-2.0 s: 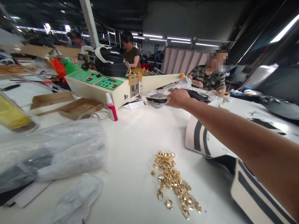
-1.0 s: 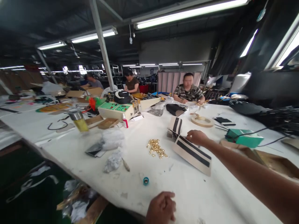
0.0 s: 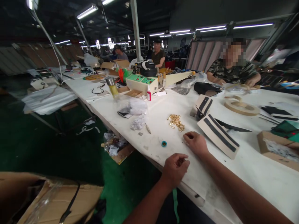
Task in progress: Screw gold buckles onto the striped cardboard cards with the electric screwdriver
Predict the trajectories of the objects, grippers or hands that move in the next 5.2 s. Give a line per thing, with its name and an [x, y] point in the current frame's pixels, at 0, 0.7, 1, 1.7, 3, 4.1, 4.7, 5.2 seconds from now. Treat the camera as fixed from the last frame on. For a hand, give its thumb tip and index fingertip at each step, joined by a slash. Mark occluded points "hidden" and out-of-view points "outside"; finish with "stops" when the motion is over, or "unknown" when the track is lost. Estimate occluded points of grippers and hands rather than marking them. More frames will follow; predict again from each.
small pointed hand tool: [148, 128] [148, 128] [148, 128] [147, 130] [183, 137] [173, 140] stops
gold buckle: [184, 138] [160, 156] hidden hidden hidden [162, 144] stops
left hand: [189, 162]/[188, 158] [164, 158]/[167, 154] [159, 150]/[159, 146] [155, 144]/[154, 146] [165, 147]/[160, 146] [163, 144]/[161, 143] stops
right hand: [185, 136]/[185, 138] [160, 157]/[164, 160] [153, 150]/[157, 154] [144, 131]/[148, 130] [186, 140]/[183, 137] [173, 136]/[172, 139] [177, 135]/[175, 138] [175, 135]/[174, 138]

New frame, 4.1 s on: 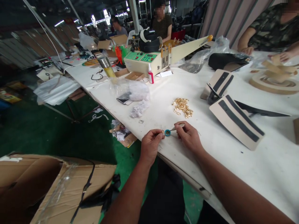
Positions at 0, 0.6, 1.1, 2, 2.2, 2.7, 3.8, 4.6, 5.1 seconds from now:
small pointed hand tool: [177, 128] [181, 127] [179, 128] [212, 113] [214, 110] [212, 108] [187, 121] [186, 120] [194, 115]
gold buckle: [163, 133] [164, 132] [164, 133] [189, 150] [186, 152] stops
gold buckle: hidden hidden hidden hidden hidden [177, 111] [163, 127] [164, 127] [162, 123]
left hand: [163, 134]/[161, 132] [166, 133]/[163, 132] [166, 133]/[163, 132] [188, 151]/[193, 151] [182, 130]/[184, 127] [180, 113]/[180, 114] [169, 127]/[164, 127] [173, 127]/[166, 126] [172, 125]/[165, 125]
right hand: [176, 125]/[175, 127] [179, 124]/[177, 127] [178, 124]/[176, 127] [208, 109]/[205, 111] [208, 108]/[205, 111] [206, 106]/[203, 109] [183, 118]/[181, 122] [181, 118]/[179, 121] [189, 110]/[190, 116]

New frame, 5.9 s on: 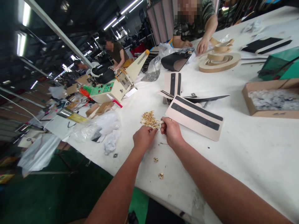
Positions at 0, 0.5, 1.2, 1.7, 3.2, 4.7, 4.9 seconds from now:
small pointed hand tool: [162, 123] [159, 124] [140, 155] [140, 155] [141, 153] [139, 146] [135, 155]
gold buckle: hidden [149, 133] [126, 159] [128, 159] [138, 159] [167, 174] [167, 174]
left hand: [155, 129]/[153, 132] [151, 133]/[152, 134] [123, 162]/[124, 159] [125, 161]/[126, 157] [137, 162]/[137, 159] [130, 156]/[132, 153] [129, 162]/[132, 158]
right hand: [162, 118]/[162, 121] [159, 120]/[160, 122] [137, 157]/[139, 159] [136, 154]/[140, 156] [138, 146]/[143, 150] [136, 142]/[140, 144] [132, 153]/[136, 154]

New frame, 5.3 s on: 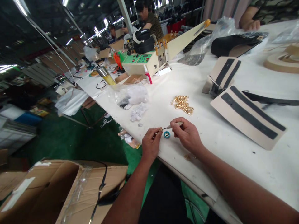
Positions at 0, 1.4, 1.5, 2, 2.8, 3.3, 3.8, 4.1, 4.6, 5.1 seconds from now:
small pointed hand tool: [171, 126] [188, 117] [195, 110] [209, 103] [198, 107] [191, 111] [175, 127] stops
gold buckle: [161, 129] [172, 136] [180, 143] [196, 148] stops
gold buckle: hidden hidden hidden hidden hidden [168, 120] [159, 119] [156, 122] [157, 124] [159, 126]
left hand: [160, 132]/[162, 129] [174, 138]/[176, 138] [183, 144]/[185, 146] [196, 113]/[202, 107] [173, 119]/[173, 117] [169, 122]/[170, 121] [159, 118]/[160, 121] [157, 120]/[156, 121] [161, 124]/[158, 124] [162, 125]/[159, 124]
right hand: [171, 123]/[172, 126] [192, 107]/[188, 113] [199, 102]/[196, 109] [215, 96]/[209, 100] [202, 101]/[198, 105] [195, 103]/[191, 108] [171, 129]/[171, 131] [171, 127]/[171, 130] [171, 128]/[171, 131] [172, 125]/[172, 128]

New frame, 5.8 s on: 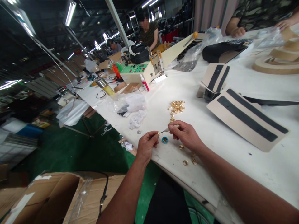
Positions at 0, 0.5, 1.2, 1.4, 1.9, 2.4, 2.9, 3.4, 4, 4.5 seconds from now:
small pointed hand tool: [168, 129] [168, 129] [171, 130] [182, 120] [187, 116] [177, 125] [170, 133] [170, 132] [168, 130] [168, 130]
gold buckle: [158, 133] [158, 133] [162, 136] [169, 144] [174, 149] stops
gold buckle: hidden hidden hidden hidden [174, 128] [159, 126] [157, 132] [158, 134] stops
left hand: [160, 135]/[158, 133] [160, 135]/[158, 133] [163, 137]/[162, 135] [170, 146]/[172, 145] [174, 130]/[173, 130] [162, 125]/[159, 126] [160, 131]/[157, 131] [160, 135]/[156, 131] [160, 136]/[155, 134] [161, 136]/[155, 134]
right hand: [168, 125]/[169, 129] [169, 126]/[169, 128] [171, 123]/[171, 128] [182, 113]/[182, 120] [189, 110]/[188, 116] [177, 118]/[178, 124] [167, 134]/[167, 137] [169, 128]/[169, 132] [168, 126]/[169, 129] [168, 127]/[169, 129]

